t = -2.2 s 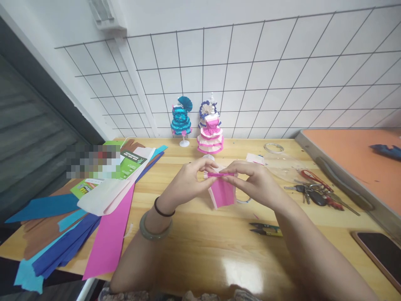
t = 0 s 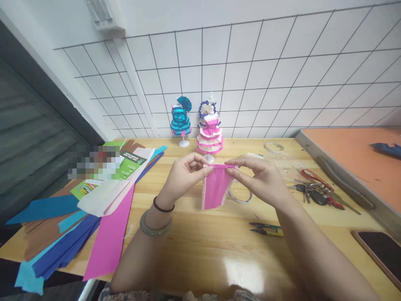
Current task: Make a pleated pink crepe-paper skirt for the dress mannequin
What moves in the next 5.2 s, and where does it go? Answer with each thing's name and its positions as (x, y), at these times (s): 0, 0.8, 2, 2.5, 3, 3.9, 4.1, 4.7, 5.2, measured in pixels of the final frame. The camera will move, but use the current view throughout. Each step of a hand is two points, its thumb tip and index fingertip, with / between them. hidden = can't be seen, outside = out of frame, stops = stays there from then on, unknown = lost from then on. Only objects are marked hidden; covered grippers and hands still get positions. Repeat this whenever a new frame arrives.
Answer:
pink and white crepe-paper strip: (217, 185) (218, 184) (217, 187) (219, 181) (217, 172) (222, 188) (220, 183) (219, 185) (214, 183)
left hand: (215, 170)/(208, 167) (209, 169)/(203, 165) (203, 165)/(203, 166) (210, 169)/(202, 163) (215, 177)/(217, 154) (218, 176)/(222, 169) (218, 176)/(222, 170) (213, 173)/(218, 169) (211, 171)/(212, 169)
right hand: (229, 170)/(225, 166) (233, 169)/(230, 166) (237, 174)/(228, 170) (232, 167)/(232, 165) (233, 171)/(228, 166) (232, 172)/(226, 161) (229, 175)/(224, 162) (233, 173)/(227, 161) (233, 174)/(227, 164)

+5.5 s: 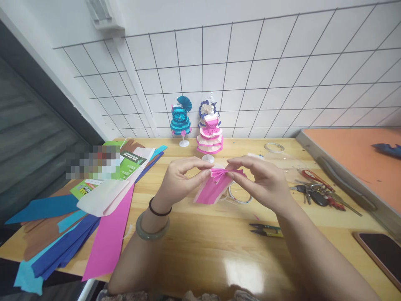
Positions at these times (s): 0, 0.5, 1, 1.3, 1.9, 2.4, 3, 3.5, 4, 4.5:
left hand: (210, 174)/(214, 167) (216, 178)/(217, 160) (218, 177)/(217, 162) (218, 177)/(216, 156) (212, 174)/(215, 158) (211, 173)/(215, 159) (212, 172)/(216, 162) (210, 168)/(212, 164) (210, 168)/(214, 165) (213, 174)/(213, 167)

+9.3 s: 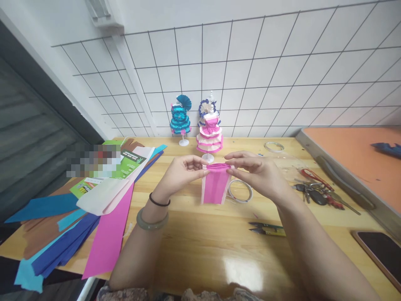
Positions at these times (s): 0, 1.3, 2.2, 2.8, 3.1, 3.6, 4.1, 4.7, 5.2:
left hand: (211, 173)/(208, 166) (216, 179)/(214, 155) (219, 177)/(218, 174) (218, 176)/(217, 157) (214, 173)/(214, 165) (215, 178)/(214, 158) (214, 174)/(211, 174) (209, 171)/(208, 165) (207, 168)/(206, 165)
right hand: (229, 170)/(224, 167) (226, 171)/(224, 174) (223, 177)/(219, 179) (226, 174)/(221, 174) (227, 174)/(222, 172) (226, 176)/(223, 176) (224, 177)/(220, 173) (227, 172)/(222, 170) (228, 169)/(223, 168)

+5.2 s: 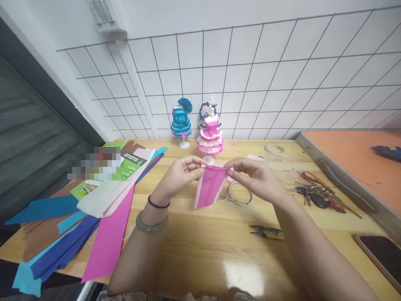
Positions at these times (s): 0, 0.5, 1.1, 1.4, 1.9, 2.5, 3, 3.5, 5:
pink and white crepe-paper strip: (211, 186) (212, 188) (211, 190) (210, 193) (212, 179) (214, 188) (215, 184) (218, 182) (214, 197)
left hand: (208, 171)/(207, 168) (207, 168)/(208, 164) (202, 167)/(206, 164) (204, 166)/(203, 167) (209, 171)/(210, 152) (217, 181)/(221, 162) (216, 179)/(222, 175) (213, 178)/(217, 166) (213, 177)/(218, 176)
right hand: (228, 172)/(224, 171) (229, 171)/(225, 168) (232, 173)/(226, 168) (231, 176)/(224, 172) (227, 175)/(224, 162) (227, 179)/(222, 176) (226, 180)/(219, 174) (232, 174)/(225, 169) (225, 173)/(217, 160)

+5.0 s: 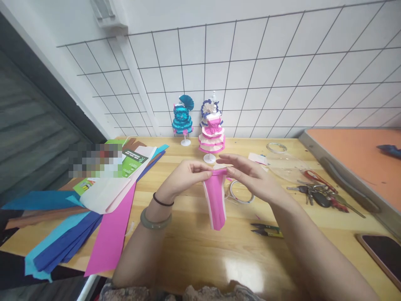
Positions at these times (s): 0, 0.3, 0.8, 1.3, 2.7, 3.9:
pink and white crepe-paper strip: (216, 195) (220, 200) (220, 192) (220, 191) (219, 185) (221, 193)
left hand: (215, 175)/(219, 173) (214, 174)/(216, 168) (209, 166)/(209, 167) (214, 172)/(213, 166) (213, 169)/(212, 166) (219, 176)/(221, 175)
right hand: (227, 170)/(219, 157) (227, 171)/(222, 164) (231, 167)/(225, 168) (228, 172)/(225, 165) (232, 168)/(227, 170) (227, 175)/(224, 175)

